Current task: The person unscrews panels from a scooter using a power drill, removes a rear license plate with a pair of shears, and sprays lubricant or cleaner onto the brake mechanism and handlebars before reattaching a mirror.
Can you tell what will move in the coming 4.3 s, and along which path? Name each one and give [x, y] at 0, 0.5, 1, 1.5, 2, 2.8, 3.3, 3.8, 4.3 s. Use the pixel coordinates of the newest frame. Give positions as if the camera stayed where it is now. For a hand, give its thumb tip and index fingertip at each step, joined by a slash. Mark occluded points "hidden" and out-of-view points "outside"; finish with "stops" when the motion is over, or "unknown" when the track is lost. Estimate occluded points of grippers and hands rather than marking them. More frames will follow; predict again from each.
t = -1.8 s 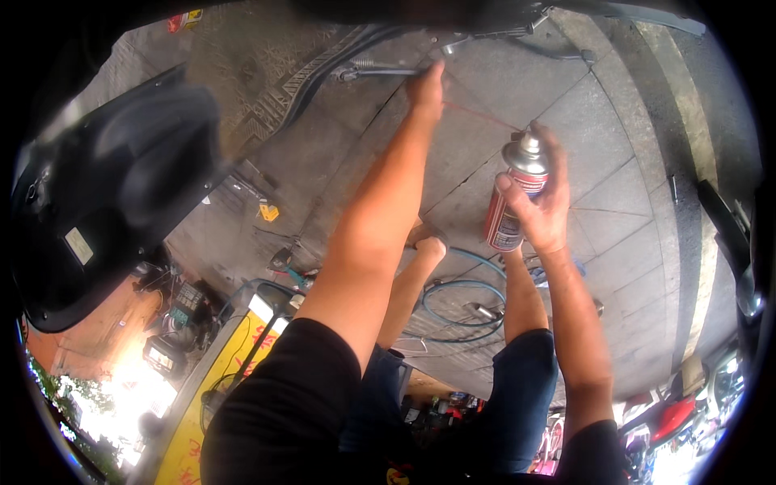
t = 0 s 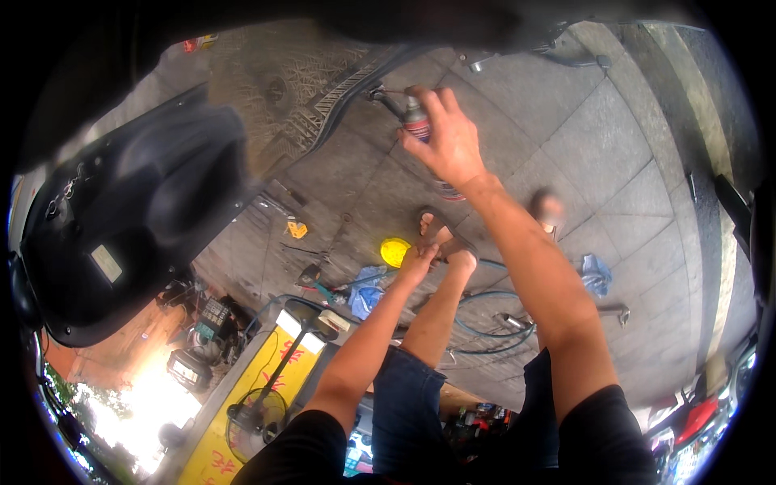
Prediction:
aerosol spray can with red straw: [430, 145] [488, 308] hidden hidden hidden hidden hidden hidden hidden
left hand: [437, 245]/[438, 246] [306, 337]/[313, 326] [150, 433]/[150, 416] [124, 461]/[106, 418] [95, 412]/[90, 409] [97, 429]/[89, 445] unknown
right hand: [409, 135]/[417, 94] [448, 310]/[465, 254] unknown

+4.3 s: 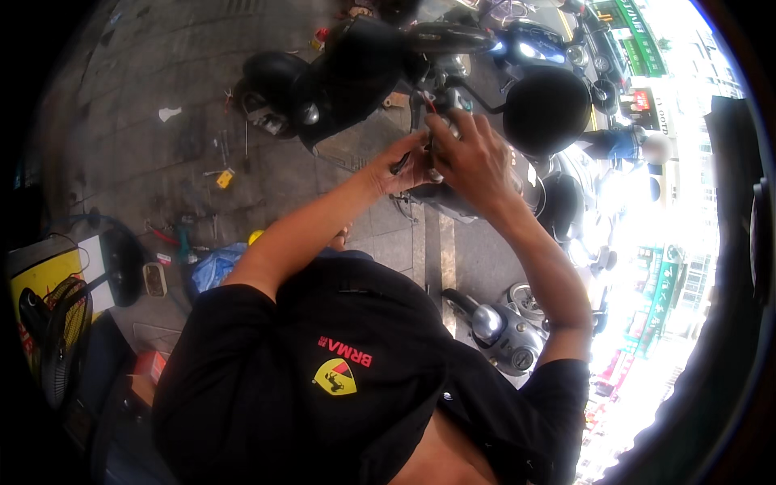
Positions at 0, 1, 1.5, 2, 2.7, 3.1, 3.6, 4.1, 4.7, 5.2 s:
aerosol spray can with red straw: [453, 143] [482, 208] [324, 240] [273, 205] stops
black scooter with bear stickers: [388, 121] [388, 121] [388, 121] [392, 132] [413, 137] [411, 152] [384, 148] [380, 144] [365, 132] [332, 93]
left hand: [423, 127]/[447, 138] [290, 106]/[302, 113] [314, 264]/[303, 257] [400, 142]/[375, 123] [382, 131]/[349, 116] [358, 126]/[314, 122] [372, 135]/[336, 123] [408, 131]/[377, 109] [354, 100]/[325, 77] [293, 98]/[251, 82]
right hand: [441, 151]/[434, 119] [477, 207]/[506, 178] [344, 239]/[341, 218] [380, 88]/[380, 84] [404, 135]/[397, 134] [516, 225]/[506, 226] [502, 216]/[497, 215] [515, 216]/[509, 215] [486, 210]/[478, 208] [454, 199]/[449, 198]

